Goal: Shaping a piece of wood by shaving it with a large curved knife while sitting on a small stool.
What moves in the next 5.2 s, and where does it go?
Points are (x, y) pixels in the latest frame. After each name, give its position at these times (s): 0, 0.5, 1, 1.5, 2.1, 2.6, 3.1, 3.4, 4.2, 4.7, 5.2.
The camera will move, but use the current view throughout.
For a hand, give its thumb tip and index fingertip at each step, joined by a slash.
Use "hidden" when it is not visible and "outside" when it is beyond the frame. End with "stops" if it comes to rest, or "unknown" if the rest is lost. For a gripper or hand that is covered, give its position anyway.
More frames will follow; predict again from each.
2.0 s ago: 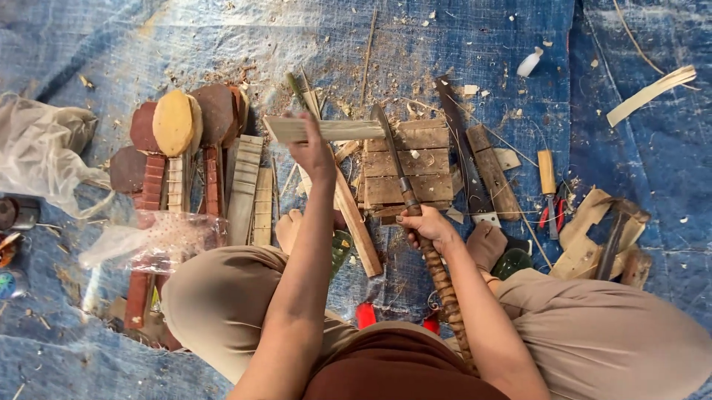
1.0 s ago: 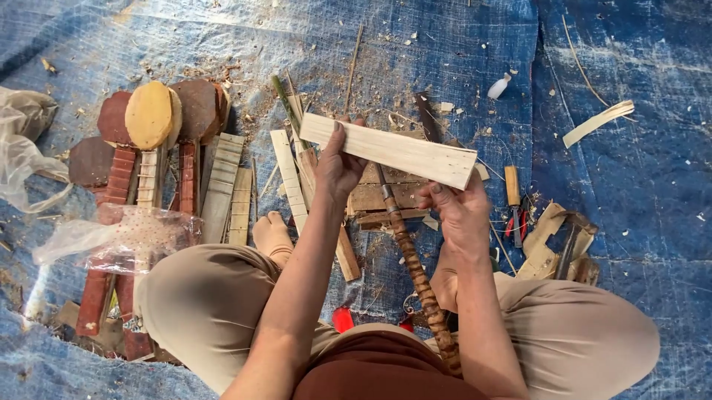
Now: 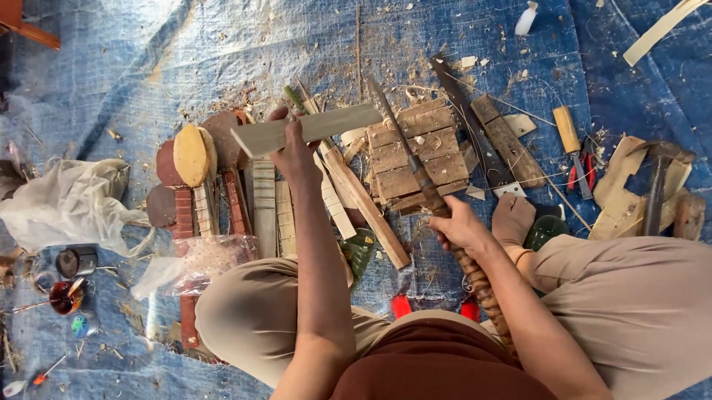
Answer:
pale flat wooden slat: (311, 127) (345, 118) (348, 107) (347, 107) (342, 107) (341, 109) (343, 109) (337, 108) (328, 98) (353, 106) (326, 115)
large curved knife with long ridged handle: (442, 213) (434, 214) (421, 216) (418, 212) (427, 213) (428, 212) (425, 215) (429, 216) stops
left hand: (293, 118)/(281, 107) (334, 97)/(325, 93) (318, 69)/(323, 68) (313, 72)/(317, 72) (311, 77)/(312, 72) (309, 74)/(312, 75) (311, 79)/(313, 77) (310, 77)/(312, 76) (342, 96)/(339, 82) (368, 102)/(372, 90) (305, 93)/(294, 80)
right hand: (426, 222)/(432, 209) (423, 225)/(434, 209) (418, 229)/(425, 200) (413, 235)/(417, 223) (417, 227)/(421, 216) (424, 229)/(425, 220) (419, 230)/(426, 206) (417, 234)/(427, 216) (419, 231)/(427, 222) (419, 230)/(430, 220) (416, 226)/(425, 219)

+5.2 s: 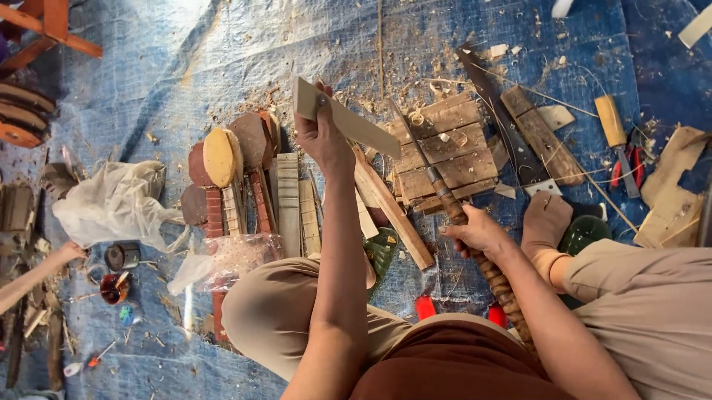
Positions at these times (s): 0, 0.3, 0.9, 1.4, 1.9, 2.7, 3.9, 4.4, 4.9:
pale flat wooden slat: (345, 120) (355, 113) (356, 108) (347, 107) (360, 107) (353, 111) (358, 107) (360, 108) (351, 114)
large curved knife with long ridged handle: (458, 219) (459, 220) (457, 217) (446, 217) (452, 214) (430, 214) (449, 218) (446, 216) (433, 218)
left hand: (323, 100)/(311, 87) (330, 95)/(300, 83) (312, 64)/(329, 87) (299, 60)/(320, 83) (320, 58)/(338, 78) (301, 58)/(319, 79) (317, 51)/(332, 76) (319, 55)/(335, 74) (305, 64)/(321, 81)
right hand: (440, 230)/(450, 223) (441, 232)/(451, 224) (441, 233)/(451, 225) (434, 236)/(441, 227) (440, 231)/(450, 225) (428, 248)/(436, 236) (440, 242)/(450, 238) (441, 247)/(450, 240) (433, 254)/(439, 244)

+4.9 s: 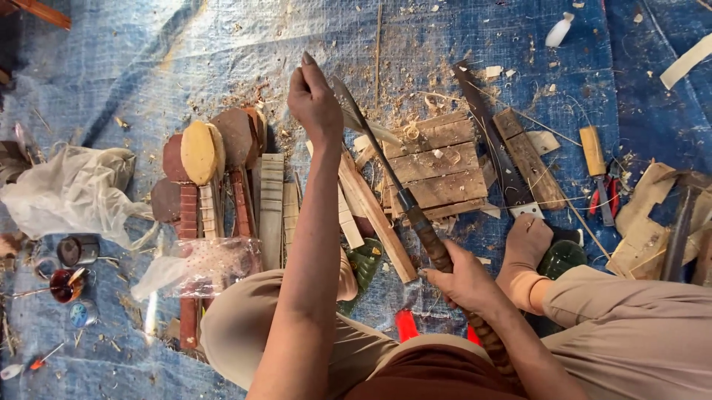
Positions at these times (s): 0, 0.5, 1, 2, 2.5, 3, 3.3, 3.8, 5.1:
pale flat wooden slat: (352, 122) (353, 122) (357, 121) (361, 123) (364, 120) (366, 118) (364, 121) (363, 117) (358, 117)
left hand: (308, 65)/(323, 85) (315, 63)/(328, 85) (321, 61)/(334, 83) (324, 61)/(334, 86) (332, 58)/(340, 83) (329, 58)/(334, 85) (327, 62)/(336, 88) (320, 56)/(331, 85) (317, 56)/(327, 84)

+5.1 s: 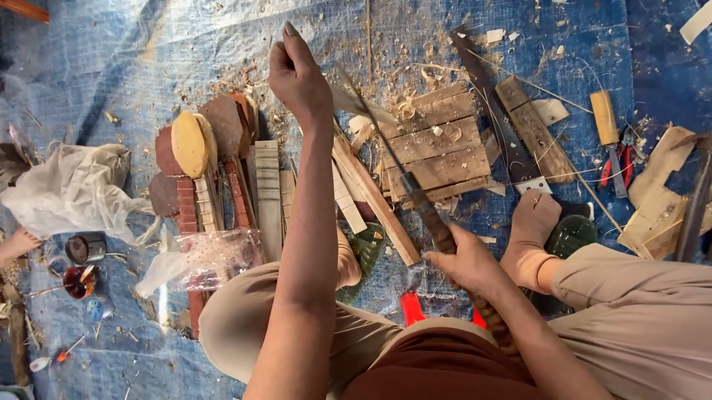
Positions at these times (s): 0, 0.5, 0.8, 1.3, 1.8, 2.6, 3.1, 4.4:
right hand: (428, 255)/(436, 244) (423, 263)/(431, 250) stops

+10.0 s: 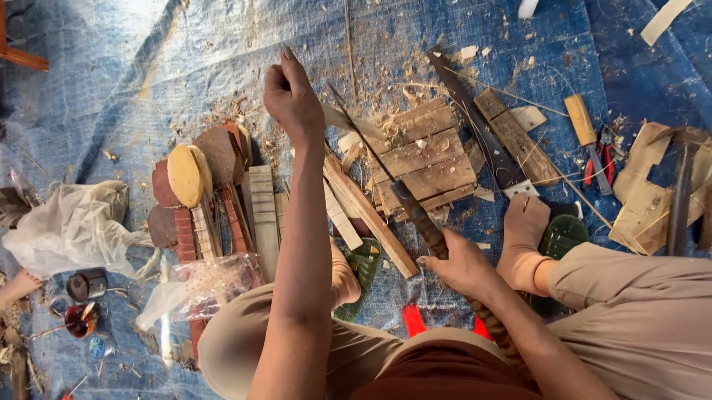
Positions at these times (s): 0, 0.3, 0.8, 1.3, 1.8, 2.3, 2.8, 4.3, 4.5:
large curved knife with long ridged handle: (421, 221) (434, 222) (418, 222) (434, 222) (429, 223) (432, 223) (416, 221) (435, 222) (434, 223)

